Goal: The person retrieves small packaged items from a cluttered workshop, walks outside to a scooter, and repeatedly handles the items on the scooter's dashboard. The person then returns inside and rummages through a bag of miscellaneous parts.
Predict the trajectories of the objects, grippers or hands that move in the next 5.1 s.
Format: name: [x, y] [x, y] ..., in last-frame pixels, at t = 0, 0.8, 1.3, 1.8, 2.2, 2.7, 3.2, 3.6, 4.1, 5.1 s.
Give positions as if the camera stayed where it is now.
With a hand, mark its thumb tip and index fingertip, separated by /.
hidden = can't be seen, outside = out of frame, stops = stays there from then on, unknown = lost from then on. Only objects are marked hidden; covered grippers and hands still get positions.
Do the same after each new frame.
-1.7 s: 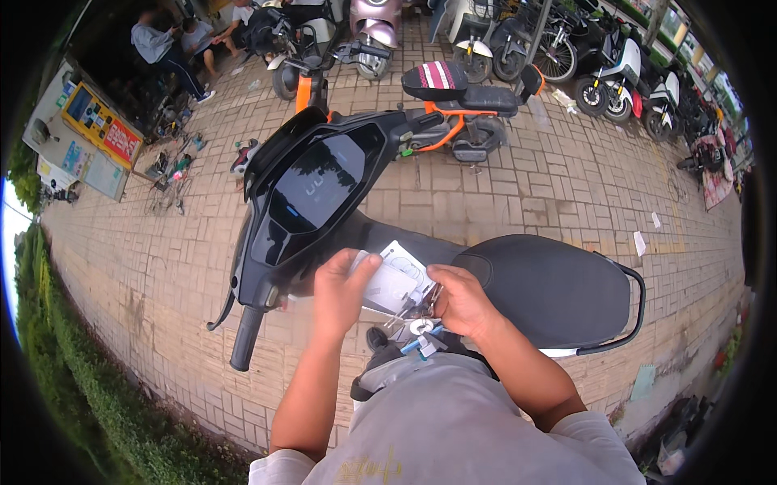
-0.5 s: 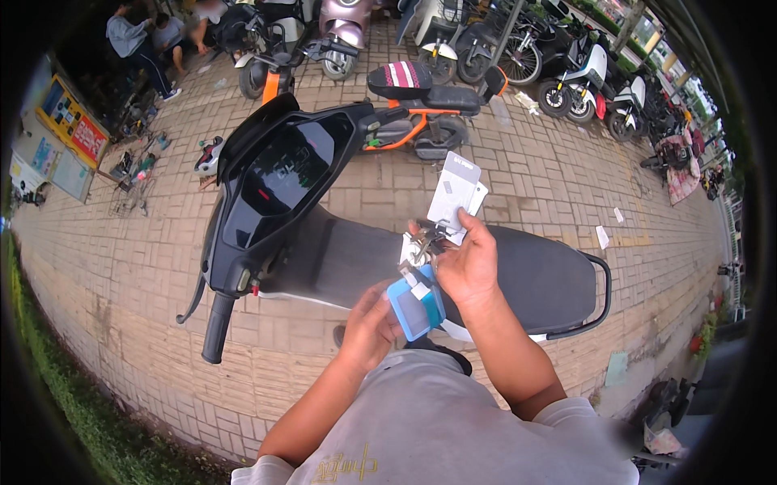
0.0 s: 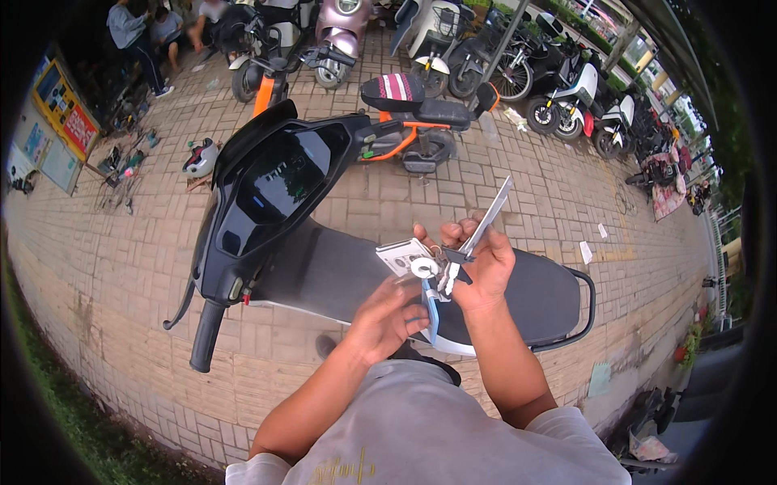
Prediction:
bunch of key cards and tags on a keyring: [439, 263] [454, 299] [412, 314] [351, 323] [366, 316] [361, 300] [361, 300] [337, 269] [323, 254] [357, 296]
left hand: [398, 286]/[417, 272] [391, 311]/[385, 303] [346, 311]/[342, 292] [309, 293]/[293, 273] [332, 280]/[323, 263] [324, 275]/[323, 270] [314, 307]/[309, 297] [326, 289]/[314, 283] [319, 269]/[307, 260] [332, 284]/[323, 270]
right hand: [492, 227]/[479, 226] [510, 291]/[505, 308] [477, 335]/[462, 322] [388, 344]/[373, 320] [379, 302]/[375, 318] [380, 283]/[370, 292] [374, 272]/[365, 279] [336, 238]/[334, 245] [323, 214]/[316, 215] [360, 286]/[359, 293]

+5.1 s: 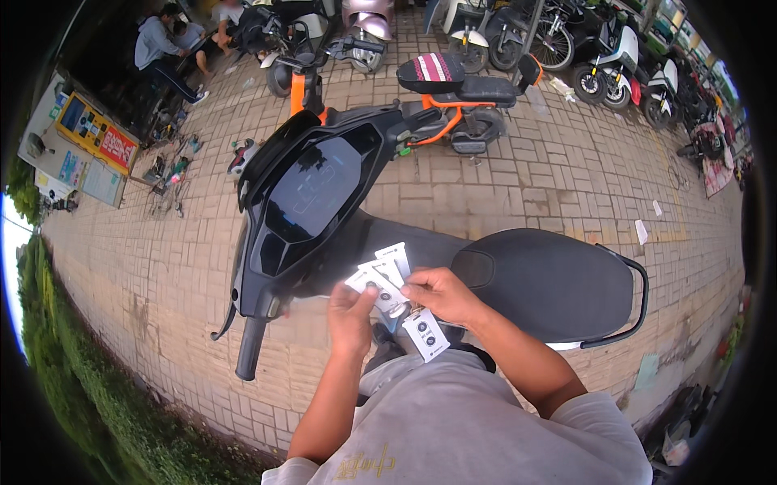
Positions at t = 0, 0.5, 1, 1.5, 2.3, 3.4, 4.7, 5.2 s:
bunch of key cards and tags on a keyring: [399, 301] [401, 296] [373, 255] [369, 254] [395, 283] [382, 266] [407, 294] [382, 256]
left hand: [374, 290]/[365, 276] [369, 291]/[360, 283] [354, 281]/[353, 272] [352, 278]/[352, 270] [368, 294]/[361, 290] [371, 296]/[373, 288] [372, 268]/[369, 262] [362, 248]/[355, 239]
right hand: [403, 291]/[402, 296] [413, 272]/[409, 280] [360, 215]/[359, 219] [363, 212]/[359, 215] [411, 275]/[407, 277] [377, 232]/[376, 238] [409, 279]/[399, 278] [372, 230]/[370, 235]

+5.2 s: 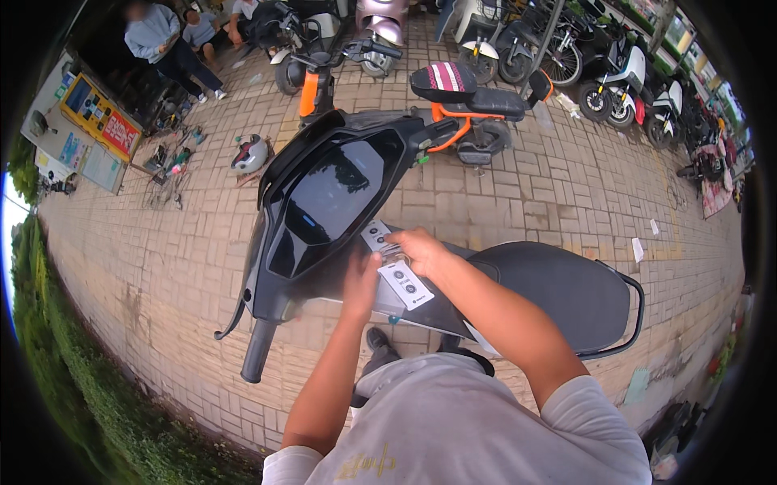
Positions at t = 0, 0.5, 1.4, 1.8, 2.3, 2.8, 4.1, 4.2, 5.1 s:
bunch of key cards and tags on a keyring: [392, 262] [388, 247] [388, 258] [421, 281] [405, 270] [408, 276] [459, 303] [463, 305] [466, 316]
left hand: [375, 253]/[366, 243] [363, 243]/[374, 236] [366, 241]/[369, 237] [402, 262]/[399, 260] [382, 262]/[383, 260] [379, 259]/[388, 256] [435, 275]/[440, 270] [441, 278]/[447, 274] [448, 291]/[468, 294]
right hand: [384, 235]/[381, 240] [379, 218]/[376, 218] [386, 237]/[379, 236] [415, 264]/[408, 263] [407, 292]/[417, 263] [421, 310]/[414, 263] [483, 301]/[471, 285] [489, 300]/[476, 286] [483, 324]/[496, 290]

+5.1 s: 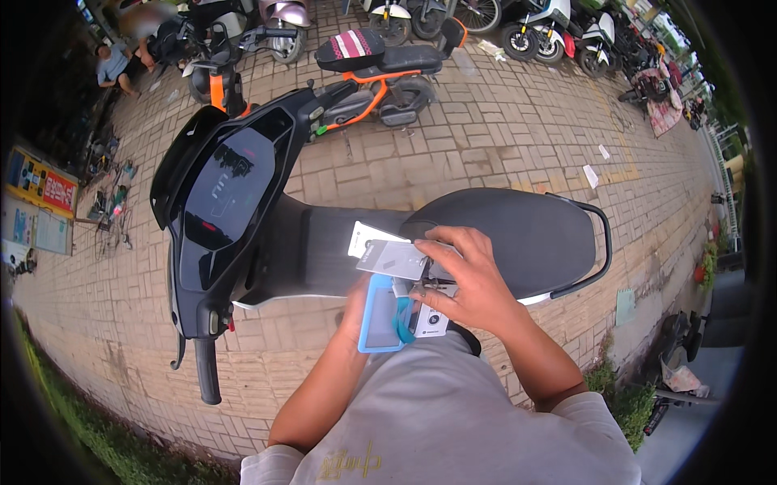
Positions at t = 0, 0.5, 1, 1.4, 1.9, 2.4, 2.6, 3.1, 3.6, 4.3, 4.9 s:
bunch of key cards and tags on a keyring: [402, 286] [404, 267] [387, 285] [360, 271] [316, 246] [314, 244] [327, 270] [390, 317] [402, 298] [391, 290] [357, 273]
left hand: [378, 262]/[403, 260] [360, 262]/[375, 252] [341, 270]/[363, 261] [321, 251]/[332, 247] [274, 243]/[286, 225] [274, 243]/[288, 224] [288, 251]/[305, 244] [276, 300]/[345, 345] [383, 285]/[379, 291] [394, 290]/[379, 276] [322, 249]/[327, 247]
right hand: [421, 292]/[423, 251] [458, 259]/[456, 243] [442, 266]/[415, 259] [384, 249]/[365, 250] [325, 222]/[315, 212] [324, 220]/[315, 209] [354, 252]/[346, 238] [419, 273]/[418, 270] [406, 265]/[391, 245] [415, 260]/[387, 246] [397, 235]/[374, 233]

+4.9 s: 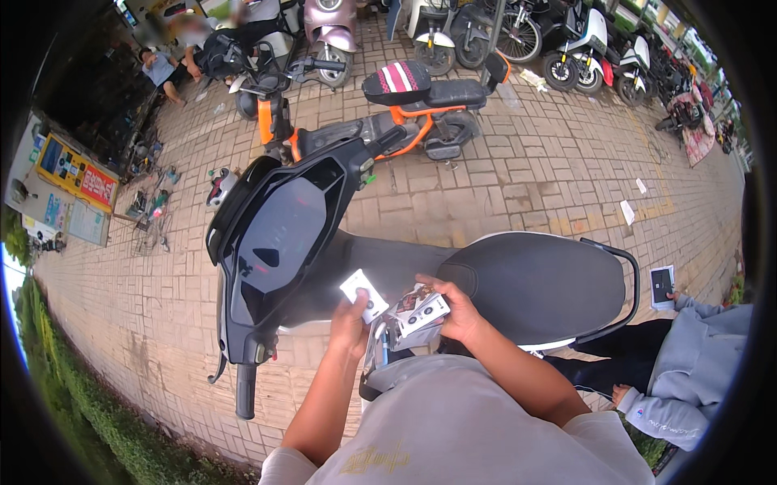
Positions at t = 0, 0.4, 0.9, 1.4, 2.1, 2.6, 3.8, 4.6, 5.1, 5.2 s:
bunch of key cards and tags on a keyring: [395, 315] [357, 278] [356, 279] [401, 324] [411, 346] [398, 329] [350, 268] [336, 271] [334, 280] [339, 278]
left hand: [364, 290]/[369, 288] [305, 270]/[311, 252] [305, 281]/[311, 251] [299, 308]/[355, 303] [406, 334]/[402, 325] [386, 312]/[387, 312] [302, 277]/[309, 261] [297, 282]/[307, 269] [298, 286]/[312, 273] [302, 281]/[313, 270]
right hand: [436, 284]/[414, 279] [389, 236]/[371, 238] [388, 235]/[369, 237] [421, 280]/[400, 278] [424, 312]/[414, 309] [427, 330]/[414, 297] [364, 239]/[353, 221] [349, 240]/[337, 228] [353, 248]/[342, 232] [359, 243]/[348, 228]

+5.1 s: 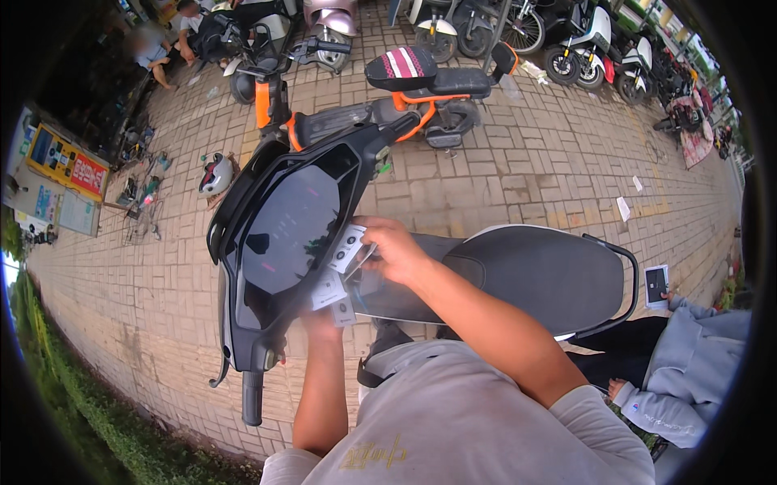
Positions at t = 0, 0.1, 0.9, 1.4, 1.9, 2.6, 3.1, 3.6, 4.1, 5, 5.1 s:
bunch of key cards and tags on a keyring: [341, 274] [346, 271] [358, 282] [353, 269] [379, 301] [365, 271] [361, 268] [372, 278] [373, 270] [405, 310] [418, 313]
left hand: [302, 281]/[316, 266] [306, 275]/[318, 262] [329, 278]/[346, 266] [319, 270]/[333, 254] [356, 316]/[360, 299] [328, 263]/[338, 260] [326, 267]/[326, 251] [343, 279]/[359, 268] [342, 262]/[355, 254] [360, 319]/[378, 325] [360, 320]/[381, 327]
right hand: [364, 240]/[350, 223] [370, 235]/[357, 218] [384, 254]/[369, 237] [378, 234]/[363, 219] [407, 265]/[390, 251] [389, 242]/[378, 225] [383, 232]/[370, 214] [400, 241]/[388, 228] [391, 234]/[382, 223] [434, 249]/[421, 240] [437, 249]/[426, 243]

